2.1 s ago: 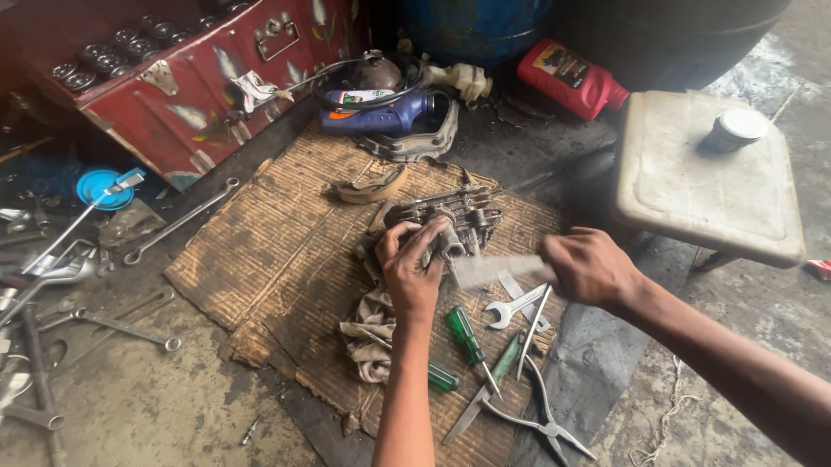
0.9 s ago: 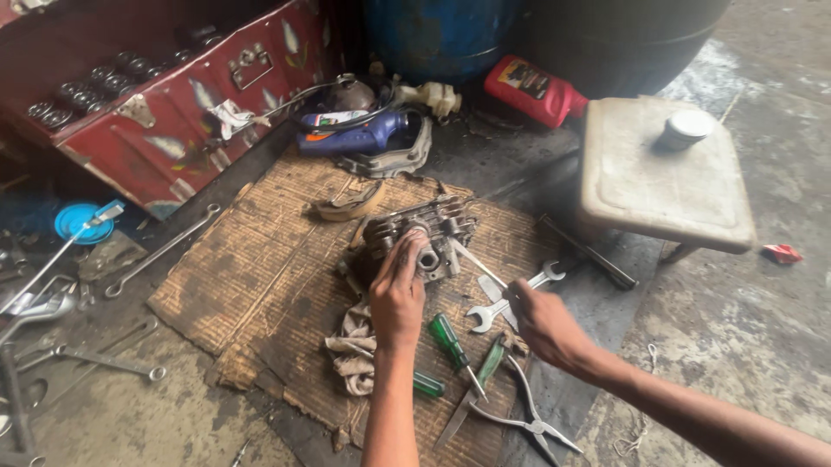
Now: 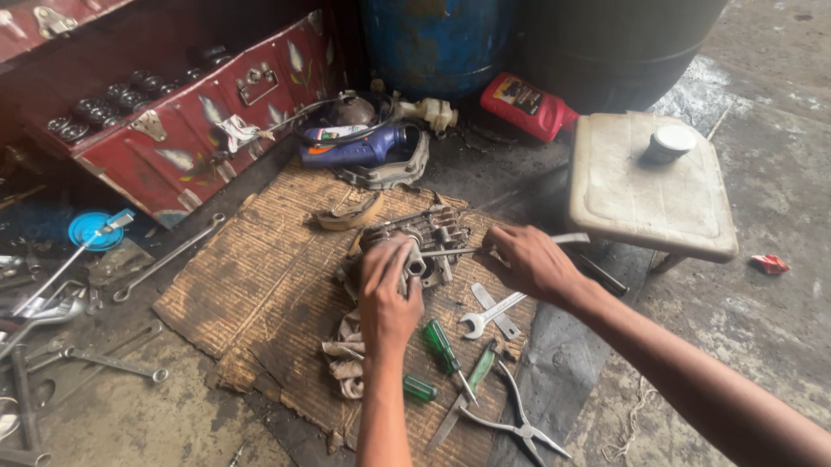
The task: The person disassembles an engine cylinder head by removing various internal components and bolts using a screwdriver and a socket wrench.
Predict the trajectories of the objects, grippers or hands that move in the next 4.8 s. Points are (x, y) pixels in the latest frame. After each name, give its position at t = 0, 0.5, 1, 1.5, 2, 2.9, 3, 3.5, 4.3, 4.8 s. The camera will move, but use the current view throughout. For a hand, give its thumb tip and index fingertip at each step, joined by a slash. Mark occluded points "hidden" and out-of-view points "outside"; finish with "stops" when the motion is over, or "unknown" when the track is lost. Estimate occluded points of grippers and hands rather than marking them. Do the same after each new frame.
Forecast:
engine cylinder head: (415, 244) (413, 240) (404, 245) (406, 239) (408, 234) (399, 248) (397, 250) (401, 247) stops
thick steel bar: (600, 274) (600, 274) (600, 274) (600, 274) (600, 274) (600, 274) (600, 274) (600, 274) (561, 256) (480, 230)
long thin metal rod: (500, 246) (492, 224) (449, 138) (528, 269) (527, 219) (467, 136) (470, 137) (442, 140) (423, 154) (425, 151)
left hand: (407, 274)/(401, 242) (388, 210)/(387, 221) (386, 210)/(384, 211) (399, 261)/(401, 231) (400, 255)/(411, 225) (403, 260)/(398, 240) (402, 260)/(396, 240) (406, 266)/(410, 241) (425, 189)/(428, 194) (425, 172)/(427, 159)
right hand: (479, 256)/(495, 251) (464, 223)/(492, 234) (418, 180)/(439, 177) (502, 251)/(524, 270) (524, 213)/(528, 229) (491, 120)/(469, 146) (492, 123)/(468, 148) (459, 125)/(446, 153) (569, 282)/(587, 262) (511, 229)/(509, 216)

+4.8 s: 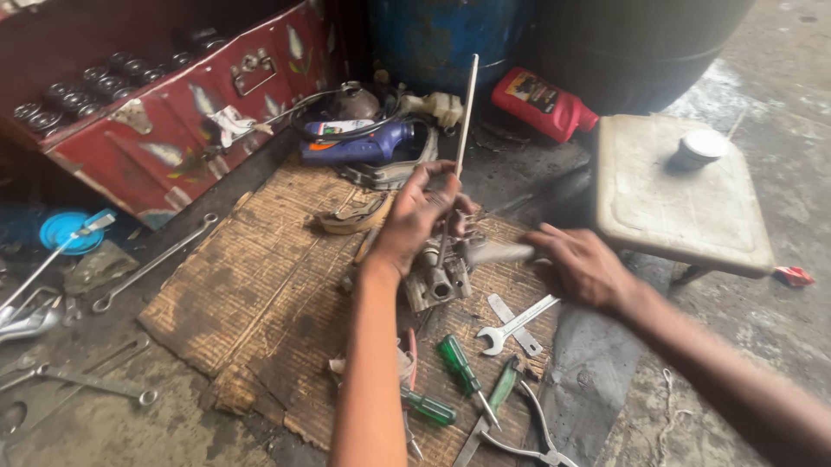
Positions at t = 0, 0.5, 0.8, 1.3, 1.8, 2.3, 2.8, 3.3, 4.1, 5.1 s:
thick steel bar: (517, 252) (526, 324) (484, 306) (492, 419) (512, 255) (501, 284) (465, 316) (500, 341) (532, 280) (476, 282)
long thin metal rod: (458, 162) (454, 166) (446, 161) (355, 216) (330, 234) (351, 240) (369, 303) (371, 303) (392, 315) (414, 308)
left hand: (457, 185)/(457, 170) (466, 175)/(468, 173) (458, 175)/(461, 171) (359, 205)/(359, 201) (338, 228)/(335, 218) (362, 225)/(336, 232) (372, 300)/(355, 301) (380, 300)/(360, 310) (392, 314)/(375, 331) (416, 308)/(399, 321)
right hand: (545, 247)/(541, 232) (533, 315)/(553, 304) (523, 301)/(532, 299) (503, 396)/(524, 357) (521, 269)/(536, 284) (526, 290)/(535, 301) (482, 337)/(494, 332) (495, 347)/(498, 337) (539, 290)/(547, 298) (516, 303)/(512, 309)

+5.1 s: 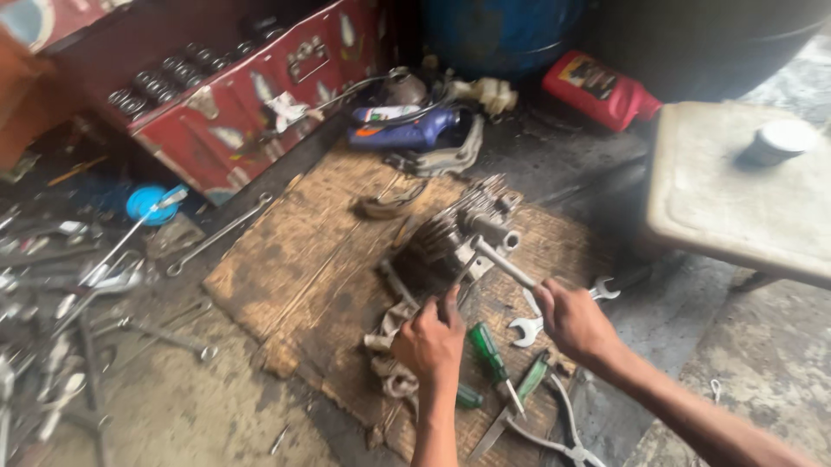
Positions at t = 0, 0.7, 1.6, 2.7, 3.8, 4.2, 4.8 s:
engine cylinder head: (457, 240) (457, 240) (457, 240) (458, 220) (466, 219) (472, 213) (468, 209)
tubular socket wrench: (493, 232) (493, 232) (493, 232) (467, 215) (485, 214) (491, 212) (489, 199)
thick steel bar: (513, 271) (612, 248) (584, 256) (608, 322) stops
long thin metal rod: (449, 293) (473, 286) (505, 287) (478, 355) stops
left hand: (451, 293)/(435, 305) (471, 287)/(471, 324) (503, 286)/(522, 304) (471, 235)/(430, 200) (461, 227)/(450, 209) (469, 214)/(450, 209) (468, 228)/(447, 210)
right hand: (554, 295)/(550, 301) (574, 277)/(568, 292) (592, 278)/(575, 311) (470, 220)/(488, 232) (477, 220)/(503, 235) (491, 185)/(500, 196) (540, 166)/(524, 188)

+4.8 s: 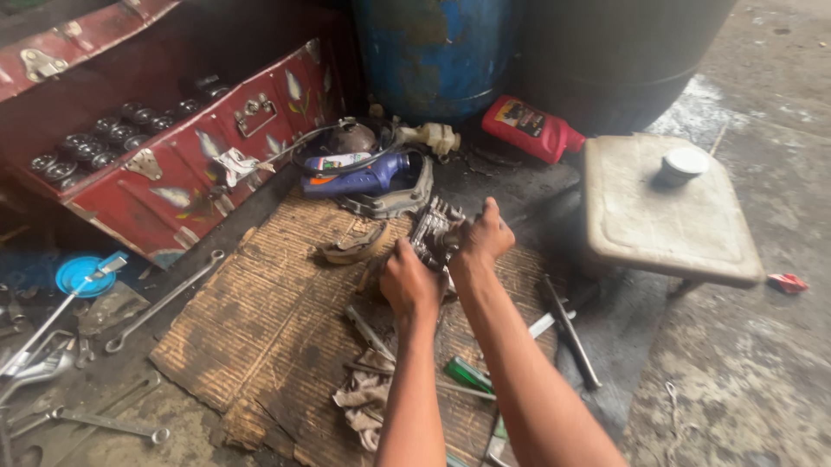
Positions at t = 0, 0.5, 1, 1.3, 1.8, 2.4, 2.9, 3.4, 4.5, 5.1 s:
engine cylinder head: (432, 244) (428, 286) (414, 272) (417, 291) (424, 271) (421, 290) (434, 277) (437, 280) (428, 285) (424, 282)
tubular socket wrench: (454, 236) (408, 260) (417, 266) (404, 265) hidden hidden (421, 242) (428, 247) (418, 262) (420, 256)
green-handled screwdriver: (453, 462) (453, 462) (453, 462) (453, 462) (453, 462) (453, 462) (453, 462) (453, 462) (462, 359) (455, 294)
left hand: (432, 261)/(410, 245) (414, 292)/(389, 271) (391, 280)/(387, 267) (404, 292)/(385, 266) (431, 283)/(401, 270) (424, 297)/(391, 249) (426, 252)/(412, 226) (429, 244)/(424, 203) (429, 239)/(429, 215) (427, 234)/(428, 218)
right hand: (492, 197)/(480, 219) (395, 222)/(409, 243) (451, 220)/(438, 245) (429, 221)/(434, 247) (469, 196)/(448, 236) (460, 209)/(446, 246) (480, 350)/(482, 344) (476, 377)/(478, 355) (475, 391)/(465, 366) (443, 305)/(445, 289)

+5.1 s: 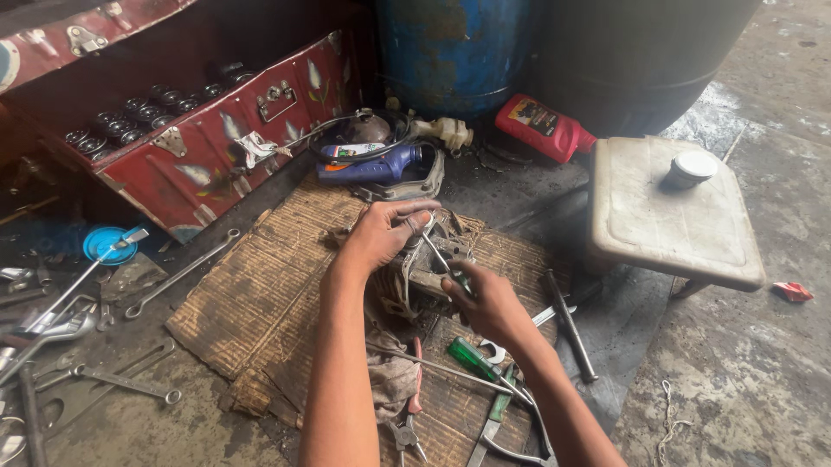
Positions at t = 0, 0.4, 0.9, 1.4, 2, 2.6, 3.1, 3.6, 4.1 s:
engine cylinder head: (426, 266) (424, 264) (423, 263) (423, 262) (429, 241) (431, 257) (428, 253) (440, 274) (440, 262)
tubular socket wrench: (421, 223) (420, 212) (398, 197) (391, 192) (398, 210) (398, 210) (398, 210) (423, 217) (442, 222)
green-handled screwdriver: (454, 274) (450, 250) (465, 221) (466, 219) (446, 254) (413, 311) (437, 298) (363, 197) (467, 293)
left hand: (430, 218)/(433, 203) (419, 206)/(410, 202) (421, 217)/(413, 210) (425, 218)/(424, 209) (423, 257)/(389, 238) (419, 268)/(384, 260) (433, 268)/(400, 261) (435, 275)/(409, 264) (433, 269)/(393, 267)
right hand: (443, 286)/(446, 273) (442, 258)/(456, 257) (454, 188)/(462, 203) (503, 179)/(504, 187) (307, 220)/(311, 201) (388, 336)/(400, 313) (443, 301)/(450, 290) (356, 210)/(366, 208) (418, 357)/(450, 372)

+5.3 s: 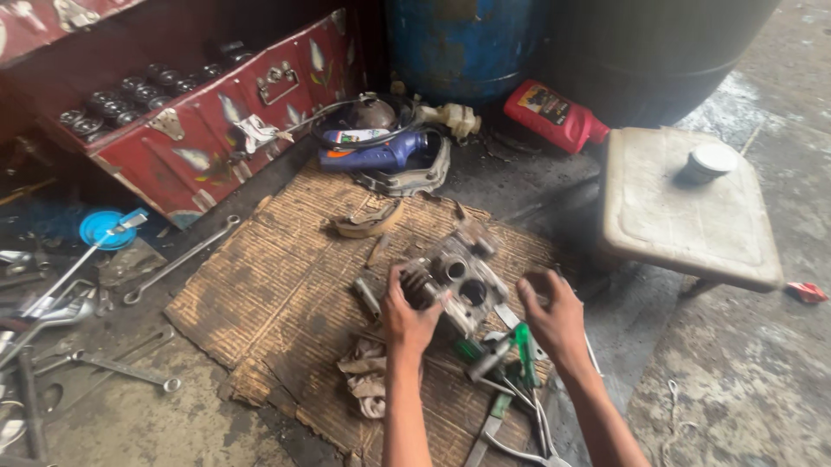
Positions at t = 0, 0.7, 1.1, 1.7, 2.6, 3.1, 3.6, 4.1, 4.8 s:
engine cylinder head: (452, 279) (443, 290) (443, 279) (454, 264) (444, 270) stops
left hand: (444, 289)/(407, 265) (431, 309)/(383, 271) (428, 295)/(381, 258) (423, 276)/(421, 233) (441, 217)/(433, 230) (437, 216)/(431, 232) (431, 212)/(430, 229) (423, 209)/(438, 224) (425, 209)/(437, 227)
right hand: (521, 287)/(530, 277) (455, 265)/(467, 223) (454, 260)/(463, 220) (475, 250)/(493, 220) (453, 219)/(463, 226) (452, 218)/(455, 217) (454, 217)/(453, 219) (456, 215)/(451, 219) (460, 214)/(456, 217)

